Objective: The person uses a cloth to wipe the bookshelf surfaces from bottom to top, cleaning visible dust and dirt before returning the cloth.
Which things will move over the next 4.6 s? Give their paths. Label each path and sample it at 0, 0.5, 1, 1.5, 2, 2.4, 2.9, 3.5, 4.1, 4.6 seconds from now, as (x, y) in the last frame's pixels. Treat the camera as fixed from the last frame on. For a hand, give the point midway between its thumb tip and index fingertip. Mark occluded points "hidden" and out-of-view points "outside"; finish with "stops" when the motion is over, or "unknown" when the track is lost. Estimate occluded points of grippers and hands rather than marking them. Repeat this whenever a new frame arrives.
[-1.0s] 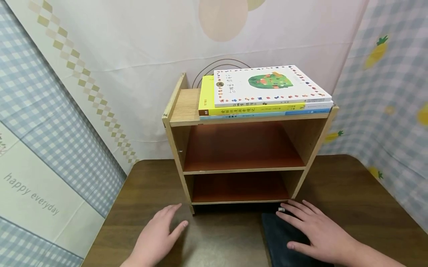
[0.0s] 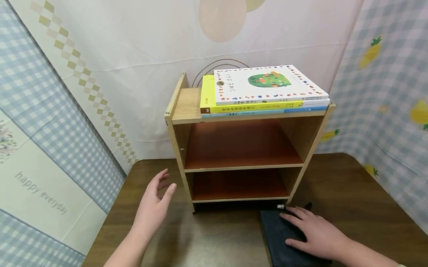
dark blue-gray cloth: (290, 239) (290, 239) (290, 239) (289, 238) (288, 237) (284, 237) (281, 236) (279, 232) (282, 225) (286, 219)
left hand: (173, 175) (178, 163) (184, 156) stops
right hand: (283, 226) (280, 228) (277, 234) (276, 237) (274, 237) (272, 239) (274, 238) (276, 234) (279, 227) (281, 223)

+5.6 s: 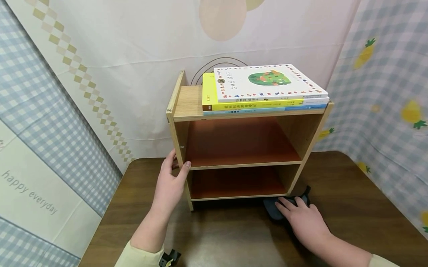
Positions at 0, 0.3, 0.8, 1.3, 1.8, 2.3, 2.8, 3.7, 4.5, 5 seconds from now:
dark blue-gray cloth: (286, 211) (285, 211) (283, 213) (282, 214) (280, 213) (271, 214) (265, 213) (252, 214) (241, 213) (233, 214)
right hand: (285, 210) (284, 211) (280, 211) (279, 214) (279, 213) (270, 214) (264, 212) (251, 214) (241, 214) (233, 213)

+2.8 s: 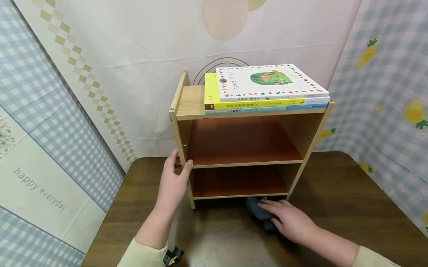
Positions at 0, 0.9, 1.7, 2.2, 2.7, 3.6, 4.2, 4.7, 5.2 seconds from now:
dark blue-gray cloth: (266, 212) (253, 213) (243, 212) (235, 213) (229, 212) (220, 211) (212, 211) (208, 213) (207, 213)
right hand: (265, 211) (252, 213) (243, 213) (235, 212) (230, 211) (220, 209) (211, 209) (206, 210) (205, 209)

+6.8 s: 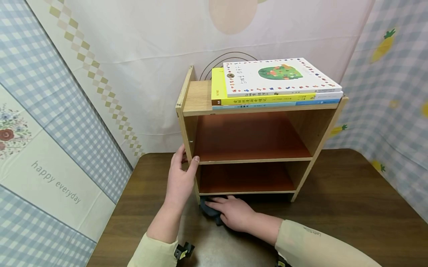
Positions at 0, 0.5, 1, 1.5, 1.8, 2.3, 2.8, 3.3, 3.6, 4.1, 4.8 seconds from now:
dark blue-gray cloth: (216, 209) (223, 210) (231, 211) (245, 213) (255, 215) (270, 219) (287, 219) (303, 217) (311, 216) (318, 212) (314, 206)
right hand: (214, 207) (221, 208) (229, 211) (242, 213) (251, 215) (267, 219) (284, 221) (301, 219) (310, 219) (316, 211) (310, 203)

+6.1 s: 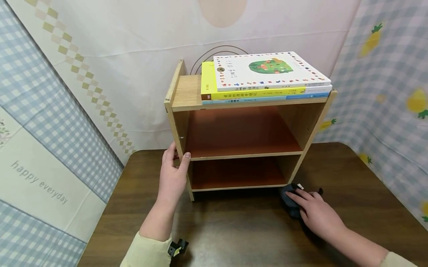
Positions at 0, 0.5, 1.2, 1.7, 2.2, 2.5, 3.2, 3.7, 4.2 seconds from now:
dark blue-gray cloth: (296, 200) (296, 201) (296, 203) (297, 203) (301, 205) (303, 206) (307, 205) (306, 204) (298, 194)
right hand: (293, 201) (294, 201) (293, 203) (294, 204) (298, 205) (301, 206) (305, 206) (305, 206) (296, 199)

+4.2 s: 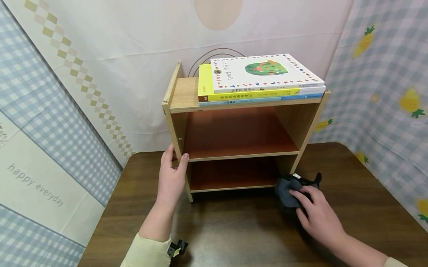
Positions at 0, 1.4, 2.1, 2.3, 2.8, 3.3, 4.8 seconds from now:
dark blue-gray cloth: (295, 193) (287, 191) (279, 191) (278, 190) (273, 189) (272, 189) (261, 190)
right hand: (294, 199) (280, 194) (271, 194) (268, 195) (262, 197) (259, 197) (246, 196)

